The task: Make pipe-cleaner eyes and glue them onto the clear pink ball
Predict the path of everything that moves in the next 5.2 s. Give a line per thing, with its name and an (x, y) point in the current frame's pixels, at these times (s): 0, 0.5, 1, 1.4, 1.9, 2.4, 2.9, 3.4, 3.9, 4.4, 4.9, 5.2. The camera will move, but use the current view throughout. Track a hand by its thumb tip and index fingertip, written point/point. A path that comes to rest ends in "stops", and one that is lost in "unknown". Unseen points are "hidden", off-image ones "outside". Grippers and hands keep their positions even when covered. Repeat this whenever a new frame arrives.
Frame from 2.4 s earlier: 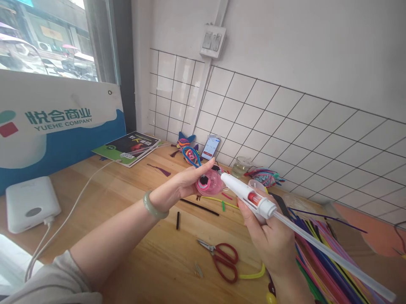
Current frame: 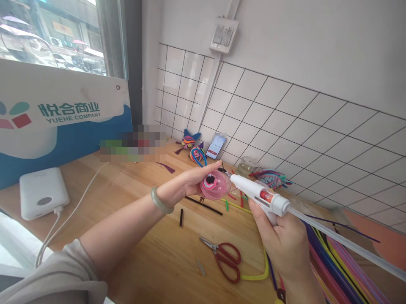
clear pink ball with pipe-cleaner eyes and blue loop: (215, 184) (215, 183) (208, 177) (209, 179) (219, 195) (218, 196) (214, 195) stops
white hot glue gun: (260, 195) (274, 194) (247, 211) (204, 234) stops
left hand: (220, 162)/(224, 179) (221, 163)/(224, 176) (214, 160)/(214, 168) (216, 162)/(217, 172) (229, 177)/(229, 188) (229, 179)/(231, 189) (229, 180)/(232, 186) (228, 183)/(230, 184) (228, 192)/(232, 187) (228, 192)/(232, 189) (231, 188)/(233, 184) (232, 188)/(235, 183)
right hand: (252, 205)/(253, 194) (266, 204)/(260, 203) (255, 207)/(249, 228) (207, 226)/(212, 243) (225, 208)/(231, 185) (224, 211)/(229, 188) (220, 211)/(225, 190) (216, 211)/(221, 194) (215, 212)/(219, 203) (214, 212)/(219, 203) (212, 212)/(223, 202) (214, 211)/(224, 202)

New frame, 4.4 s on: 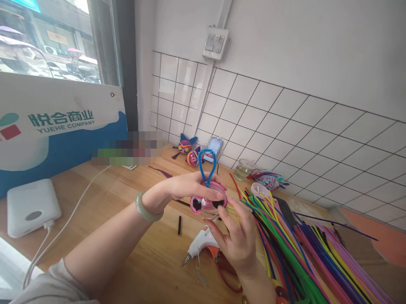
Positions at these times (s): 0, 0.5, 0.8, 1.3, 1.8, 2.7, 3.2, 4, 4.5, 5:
left hand: (225, 198)/(229, 195) (227, 195)/(230, 189) (228, 195)/(232, 189) (225, 192)/(231, 180) (222, 198)/(231, 178) (222, 195)/(228, 181) stops
right hand: (213, 219)/(217, 210) (210, 219)/(220, 209) (212, 218)/(221, 210) (211, 219)/(221, 209) (212, 219)/(223, 209) (212, 218)/(222, 207) (212, 217)/(221, 207) (212, 217)/(220, 207) (212, 217)/(223, 204) (213, 217)/(223, 204)

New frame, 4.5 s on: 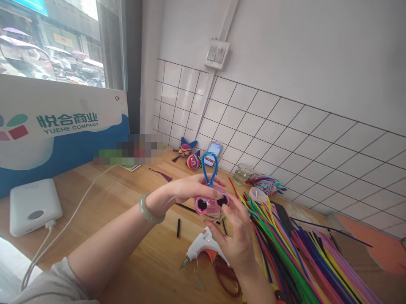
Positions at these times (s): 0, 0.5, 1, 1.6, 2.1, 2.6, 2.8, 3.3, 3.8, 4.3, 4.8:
clear pink ball with pipe-cleaner eyes and blue loop: (211, 203) (211, 202) (211, 202) (211, 202) (210, 202) (210, 202) (210, 202) (209, 202) (212, 201) (218, 195) (212, 168)
left hand: (224, 197)/(226, 187) (223, 196)/(226, 186) (223, 197)/(226, 186) (223, 196)/(224, 187) (222, 197)/(224, 188) (221, 197)/(225, 188) (221, 196)/(225, 187) (219, 197)/(224, 186) (219, 188)/(227, 178) (211, 208)/(226, 173) (212, 174)/(213, 149)
right hand: (212, 220)/(222, 207) (212, 220)/(222, 206) (212, 220)/(222, 206) (211, 220)/(221, 206) (210, 219)/(219, 206) (210, 219)/(219, 206) (210, 219)/(219, 205) (209, 219)/(217, 206) (212, 220)/(224, 204) (218, 216)/(249, 191) (218, 257)/(217, 258)

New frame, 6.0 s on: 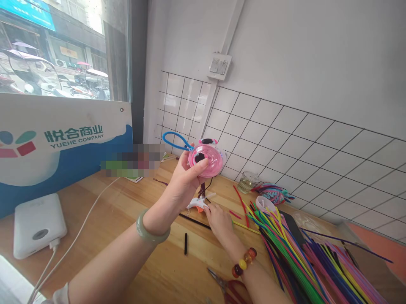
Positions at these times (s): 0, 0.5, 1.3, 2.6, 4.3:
clear pink ball with pipe-cleaner eyes and blue loop: (206, 160) (208, 161) (221, 174) (227, 187) (237, 207)
white hot glue gun: (197, 203) (200, 201) (207, 206) stops
left hand: (208, 160)/(204, 147) (211, 162)/(206, 149) (226, 180)/(220, 161) (231, 197)/(228, 166) (243, 225)/(236, 180)
right hand: (206, 207)/(208, 211) (207, 207)/(210, 211) (232, 252)/(230, 261) (277, 256)/(274, 259) (238, 211)/(239, 212)

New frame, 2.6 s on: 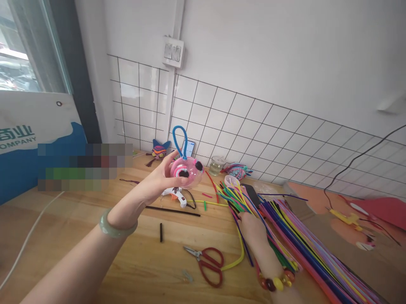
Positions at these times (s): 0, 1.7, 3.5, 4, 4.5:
clear pink ball with pipe-cleaner eyes and blue loop: (187, 172) (199, 188) (199, 186) (197, 187) (203, 194)
red pipe cleaner: (214, 186) hidden (227, 182) (222, 183) (217, 194)
left hand: (189, 180)/(188, 153) (201, 202)/(198, 165) (193, 175)/(201, 173) (194, 176)/(199, 173) (202, 186)/(205, 180)
right hand: (240, 220)/(239, 223) (209, 193)/(210, 194) (253, 193)/(248, 193) (246, 194)/(239, 193) (224, 202)/(217, 193)

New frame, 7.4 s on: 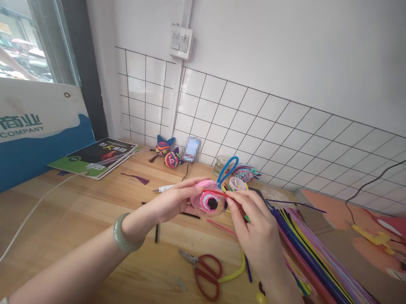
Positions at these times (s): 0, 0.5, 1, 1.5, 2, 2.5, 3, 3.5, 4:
red pipe cleaner: (221, 194) (219, 194) (213, 193) (208, 196) (210, 196) (211, 194) (210, 197) (208, 199) (207, 199)
right hand: (233, 204)/(224, 196) (229, 207)/(224, 205) (225, 211)/(216, 195) (224, 220)/(210, 199) (226, 218)/(211, 198) (226, 218)/(213, 198) (227, 223)/(218, 208) (226, 233)/(213, 208) (222, 232)/(211, 207)

